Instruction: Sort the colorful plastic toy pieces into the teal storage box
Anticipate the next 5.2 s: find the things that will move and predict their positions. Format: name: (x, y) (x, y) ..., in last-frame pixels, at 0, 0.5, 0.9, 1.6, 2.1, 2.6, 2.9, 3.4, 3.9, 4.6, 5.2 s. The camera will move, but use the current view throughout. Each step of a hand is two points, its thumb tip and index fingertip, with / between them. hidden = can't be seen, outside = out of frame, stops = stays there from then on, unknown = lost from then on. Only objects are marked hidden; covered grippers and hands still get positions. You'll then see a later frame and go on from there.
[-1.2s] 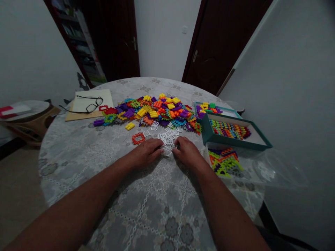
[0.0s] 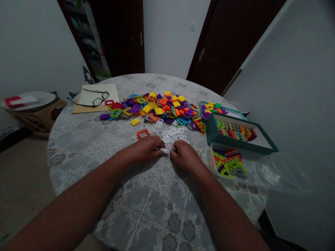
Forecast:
first stack of white square frame pieces: (165, 151) (164, 149) (164, 150) (166, 150) (165, 151) (167, 151) (168, 150) (166, 151) (168, 151) (172, 142) (283, 164)
left hand: (162, 153)/(165, 152) (161, 153)/(165, 148) (161, 152)/(163, 150) (161, 154)/(164, 151) (162, 154)/(164, 151) (163, 155)/(166, 153) (167, 156)/(168, 152) (164, 155)/(165, 152) (164, 155)/(166, 153) (169, 149)/(170, 138) (162, 141)/(163, 139)
right hand: (173, 152)/(173, 152) (171, 152)/(165, 149) (170, 149)/(169, 146) (172, 153)/(171, 150) (172, 154)/(171, 151) (175, 152)/(173, 148) (175, 152)/(171, 144) (175, 152)/(170, 147) (178, 151)/(172, 144) (176, 147)/(174, 145) (289, 168)/(285, 166)

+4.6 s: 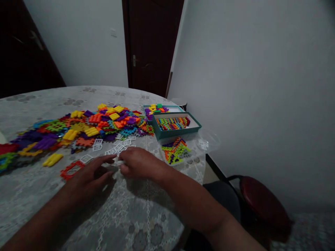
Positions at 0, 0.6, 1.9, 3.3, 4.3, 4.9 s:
first stack of white square frame pieces: (117, 162) (208, 135) (200, 149) stops
second bunch of white square frame pieces: hidden hidden hidden hidden (122, 156) (116, 161)
left hand: (116, 171)/(116, 159) (104, 167)/(107, 164) (95, 166)/(95, 158) (111, 174)/(111, 172) (111, 172)/(116, 165) (111, 173)/(114, 166)
right hand: (122, 166)/(121, 164) (210, 137)/(209, 136) (122, 169)/(121, 167) (133, 149)/(132, 148) (130, 152)/(128, 152) (121, 159)/(122, 156)

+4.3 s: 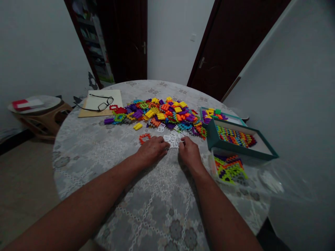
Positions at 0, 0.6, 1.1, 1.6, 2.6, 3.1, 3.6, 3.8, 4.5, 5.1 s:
second bunch of white square frame pieces: (175, 143) (170, 145) (167, 146) (167, 147) (182, 152) (174, 153) (173, 154) (171, 153) (236, 143) (280, 176)
left hand: (165, 152)/(169, 148) (165, 152)/(168, 148) (164, 152)/(166, 142) (163, 153)/(165, 149) (162, 154)/(167, 151) (165, 154)/(166, 154) (165, 156)/(167, 152) (164, 154)/(166, 150) (168, 154)/(166, 153) (166, 153)/(166, 150)
right hand: (182, 143)/(179, 141) (174, 145)/(175, 143) (170, 150)/(170, 147) (167, 151)/(166, 150) (184, 151)/(185, 155) (176, 151)/(178, 156) (173, 150)/(176, 155) (172, 152)/(175, 156) (240, 142)/(242, 150) (293, 172)/(287, 173)

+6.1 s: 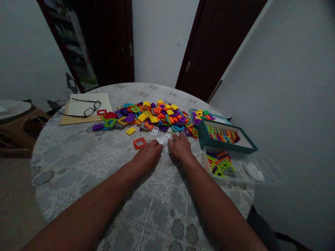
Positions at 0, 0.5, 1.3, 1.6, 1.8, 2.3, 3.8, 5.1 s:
third stack of white square frame pieces: hidden (165, 163) (165, 163) (165, 163) (165, 163) (165, 164) (169, 156) (167, 156)
left hand: (159, 154)/(162, 151) (159, 156)/(161, 150) (159, 156)/(161, 152) (159, 157)/(161, 152) (159, 157)/(161, 152) (167, 174)/(165, 156) (165, 163)/(165, 151) (164, 160)/(164, 154)
right hand: (170, 140)/(173, 135) (174, 142)/(173, 136) (170, 145)/(168, 145) (172, 143)/(172, 137) (172, 144)/(172, 141) (174, 141)/(174, 138) (171, 155)/(171, 159) (167, 156)/(169, 158)

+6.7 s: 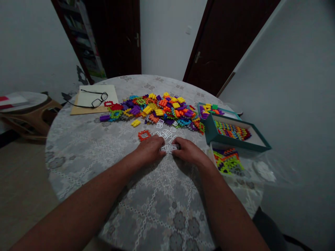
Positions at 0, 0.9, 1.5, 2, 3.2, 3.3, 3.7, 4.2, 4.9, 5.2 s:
left hand: (164, 153)/(163, 148) (163, 153)/(165, 143) (165, 150)/(166, 147) (163, 146)/(164, 146) (165, 147)/(167, 147) (165, 148)/(166, 146) (166, 148)/(168, 147) (165, 149)/(168, 149) (165, 149)/(170, 138) (164, 149)/(171, 135)
right hand: (174, 152)/(172, 148) (172, 152)/(165, 144) (170, 151)/(167, 149) (172, 148)/(167, 146) (174, 141)/(174, 138) (174, 141)/(175, 138) (175, 145)/(174, 140) (173, 147)/(172, 143) (173, 147)/(170, 142) (169, 150)/(165, 145)

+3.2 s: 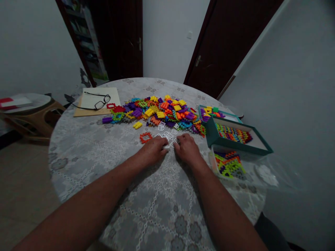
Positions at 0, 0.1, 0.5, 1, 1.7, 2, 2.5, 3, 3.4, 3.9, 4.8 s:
third stack of white square frame pieces: (170, 145) (170, 145) (170, 146) (170, 147) (170, 146) (169, 147) (167, 144) (258, 147) (287, 162) hidden hidden
left hand: (166, 150)/(168, 149) (166, 150)/(168, 149) (167, 150)/(169, 149) (167, 152)/(169, 151) (166, 152)/(171, 140) (166, 151)/(172, 137) (162, 149)/(171, 135) (168, 149)/(171, 144) (167, 150)/(170, 146) (168, 149)/(170, 147) (162, 148)/(163, 145)
right hand: (175, 143)/(176, 141) (176, 144)/(176, 141) (176, 147)/(175, 142) (174, 149)/(173, 145) (175, 149)/(171, 144) (170, 153)/(166, 147) (167, 152)/(163, 144) (257, 150)/(253, 140) (293, 168)/(287, 157) (239, 158)/(231, 153) (173, 144)/(168, 142)

